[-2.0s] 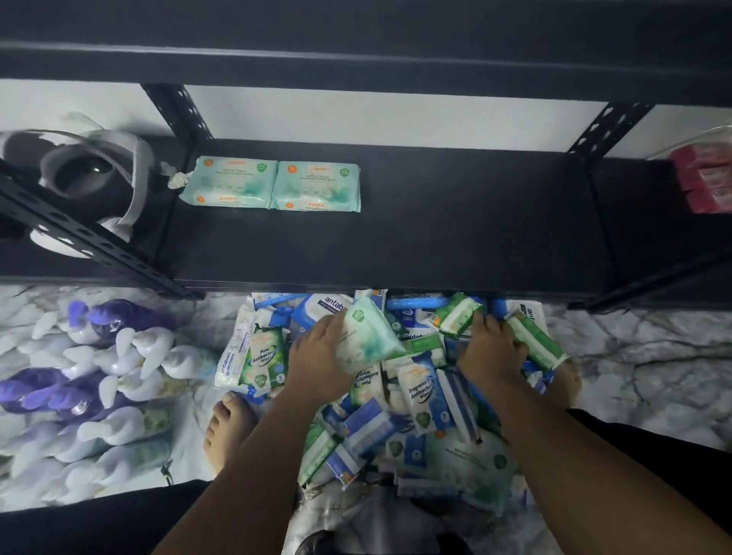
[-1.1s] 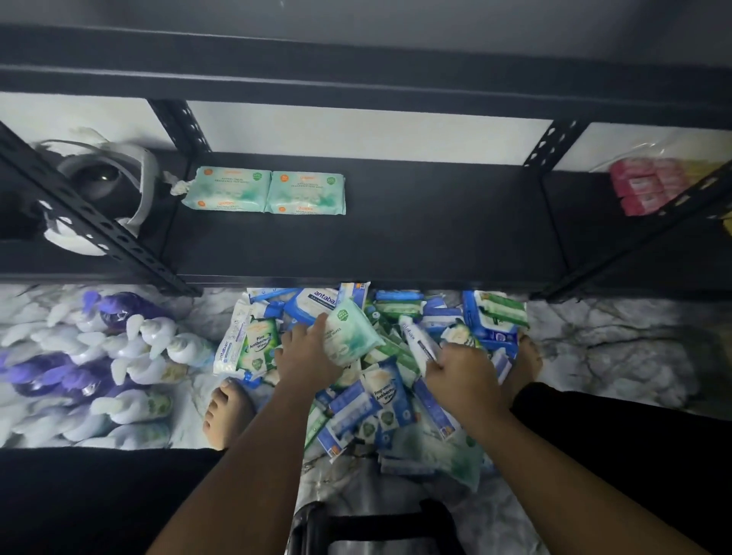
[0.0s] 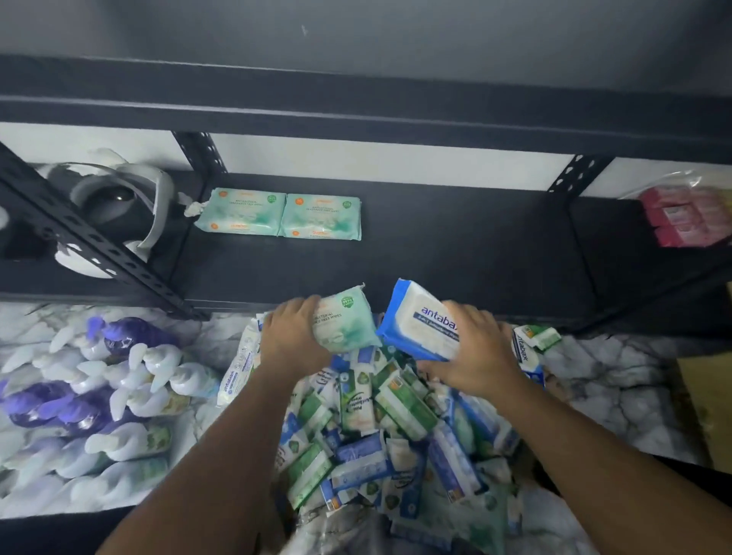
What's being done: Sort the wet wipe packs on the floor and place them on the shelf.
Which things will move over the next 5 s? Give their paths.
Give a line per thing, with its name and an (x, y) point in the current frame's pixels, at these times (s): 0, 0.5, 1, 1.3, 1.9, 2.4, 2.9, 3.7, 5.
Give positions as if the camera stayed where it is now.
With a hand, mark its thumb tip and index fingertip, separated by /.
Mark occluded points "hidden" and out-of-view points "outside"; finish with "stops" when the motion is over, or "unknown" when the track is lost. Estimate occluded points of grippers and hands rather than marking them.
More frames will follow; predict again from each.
mint green wipes pack: (339, 322) (334, 205) (329, 207) stops
blue Antabax wipes pack: (426, 323) (429, 259) (435, 236) (435, 221) stops
blue Antabax wipes pack: (327, 329) (327, 329) (327, 329) (327, 329) (327, 329) (322, 323) (320, 332) (336, 348) (436, 401)
blue Antabax wipes pack: (240, 364) (240, 364) (240, 364) (240, 364) (240, 364) (240, 364) (240, 364) (254, 341) (360, 382)
left hand: (333, 354)/(317, 301) (330, 221)/(331, 182) (342, 226)/(348, 201) (339, 223)/(345, 199) (313, 294)/(321, 283) (332, 366)/(343, 315) (335, 370)/(342, 321) (254, 355)/(245, 343) (370, 425)/(355, 375)
right hand: (418, 367)/(441, 310) (425, 282)/(434, 240) (435, 262)/(426, 236) (437, 244)/(429, 218) (440, 303)/(438, 282) (410, 388)/(406, 355) (409, 392)/(408, 352) (358, 386)/(356, 328) (443, 435)/(463, 383)

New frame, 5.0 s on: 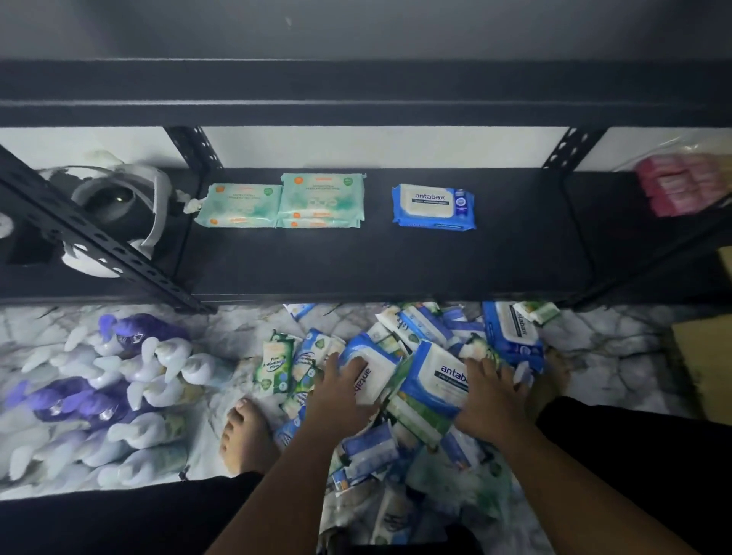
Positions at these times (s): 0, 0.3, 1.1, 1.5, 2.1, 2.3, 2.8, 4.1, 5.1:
blue Antabax wipes pack: (440, 381) (445, 378) (476, 339) (552, 279) (522, 221) (519, 224) (527, 224) (522, 203) (522, 206)
blue Antabax wipes pack: (366, 368) (366, 378) (381, 358) (431, 267) (431, 180) (434, 181) (446, 191) stops
left hand: (378, 407)/(361, 361) (368, 359)/(330, 349) (379, 378)/(378, 332) (431, 285)/(426, 229) (442, 224)/(455, 192) (446, 210)/(443, 168) (435, 214)/(452, 175) (441, 216)/(449, 183) (412, 353)/(412, 343)
right hand: (449, 413)/(466, 363) (447, 411)/(468, 366) (466, 363)/(491, 350) (552, 301)/(555, 253) (523, 237)/(521, 209) (521, 240)/(518, 213) (518, 242)/(523, 217) (506, 223)/(514, 198) (524, 369)/(528, 352)

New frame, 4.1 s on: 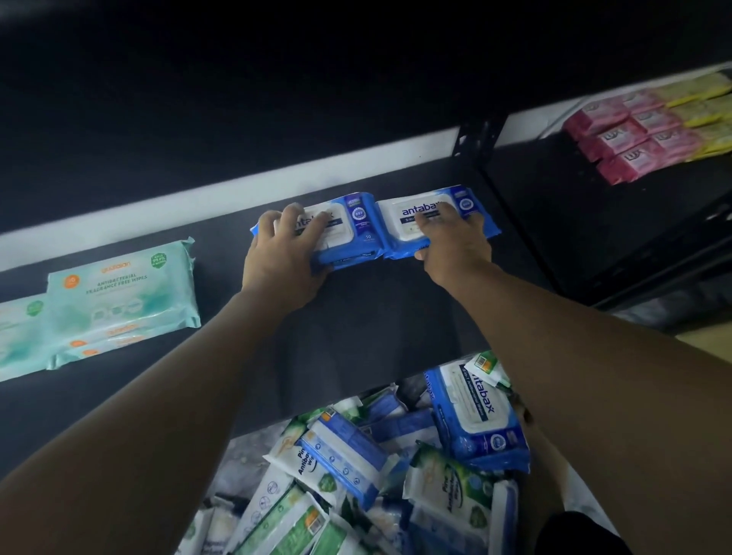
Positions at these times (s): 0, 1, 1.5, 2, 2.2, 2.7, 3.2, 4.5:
blue Antabax wipes pack: (477, 412) (477, 412) (463, 398) (491, 450) (513, 506) (557, 545) outside (360, 390)
mint green wipes pack: outside outside outside outside outside outside outside (208, 407)
left hand: (325, 268)/(321, 218) outside/(318, 512) outside/(403, 554) outside outside outside outside (181, 502)/(141, 380)
right hand: (422, 252)/(422, 213) (502, 526)/(501, 474) (444, 425)/(492, 381) (489, 499)/(527, 445) outside/(565, 514) outside/(596, 546) outside/(491, 552) (373, 451)/(376, 364)

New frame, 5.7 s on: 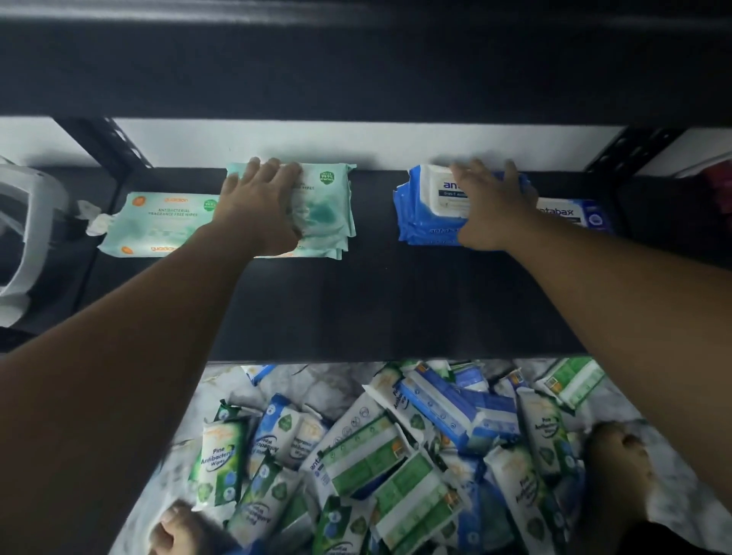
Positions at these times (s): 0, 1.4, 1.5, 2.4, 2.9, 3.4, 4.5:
blue Antabax wipes pack: (343, 429) (356, 417) (356, 416) (324, 461) (341, 500) (328, 504) (334, 498)
mint green wipes pack: hidden hidden hidden (522, 513) (493, 509) (481, 493) (475, 496)
left hand: (297, 231)/(294, 165) (352, 423)/(345, 431) (358, 426)/(347, 427) (332, 517)/(329, 469) (366, 553)/(337, 439) (359, 479)/(294, 439) (316, 518)/(350, 434)
right hand: (465, 239)/(456, 167) (479, 473)/(521, 452) (483, 465)/(534, 454) (525, 497)/(561, 504) (474, 498)/(494, 474) (447, 551)/(523, 462) (455, 542)/(518, 476)

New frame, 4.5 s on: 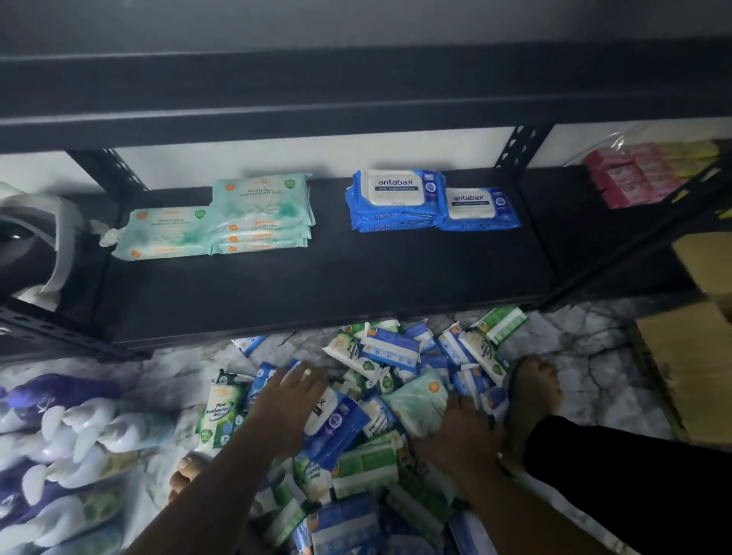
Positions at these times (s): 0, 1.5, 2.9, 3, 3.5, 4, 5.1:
blue Antabax wipes pack: (315, 412) (485, 200) hidden hidden (483, 196) stops
mint green wipes pack: (421, 403) (480, 274) (171, 218) (169, 219) (152, 215) stops
left hand: (303, 431)/(325, 370) (489, 219)/(489, 182) (150, 283)/(116, 272) (149, 280)/(117, 269) (146, 282)/(114, 268) (253, 380)/(250, 358) (353, 519)/(343, 488)
right hand: (406, 433)/(453, 387) (504, 292)/(502, 246) (142, 239)/(134, 195) (144, 238)/(133, 199) (155, 246)/(150, 213) (407, 392)/(399, 369) (375, 420)/(383, 417)

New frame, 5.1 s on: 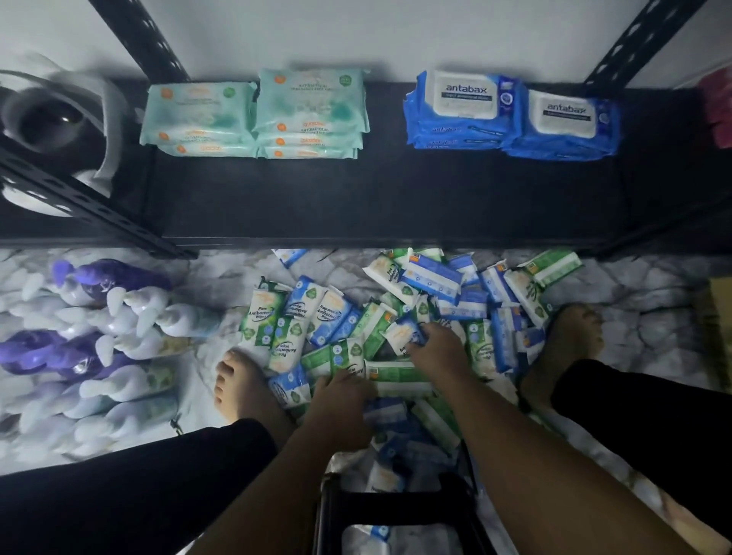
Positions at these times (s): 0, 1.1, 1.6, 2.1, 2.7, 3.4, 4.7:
small blue and white wipes pack: (404, 334) (413, 334) (456, 284) (447, 182) (437, 160) stops
small blue and white wipes pack: hidden (554, 344) (558, 285) (529, 181) (500, 159) (502, 167) (502, 167)
small blue wipes pack with white seam: (432, 277) (432, 277) (432, 277) (432, 277) (432, 277) (432, 277) (453, 290)
small blue wipes pack with white seam: hidden hidden hidden (507, 335) (507, 335) (507, 335) (515, 322)
left hand: (378, 423)/(370, 398) (427, 347)/(414, 316) (447, 301)/(452, 258) (433, 174)/(423, 168) (422, 150)/(408, 149) (428, 281)/(419, 264) (445, 305)/(438, 293)
right hand: (408, 343)/(415, 342) (547, 328)/(573, 316) (554, 284)/(578, 276) (528, 195)/(549, 191) (510, 166)/(517, 174) (534, 294)/(531, 296) (518, 321)/(522, 289)

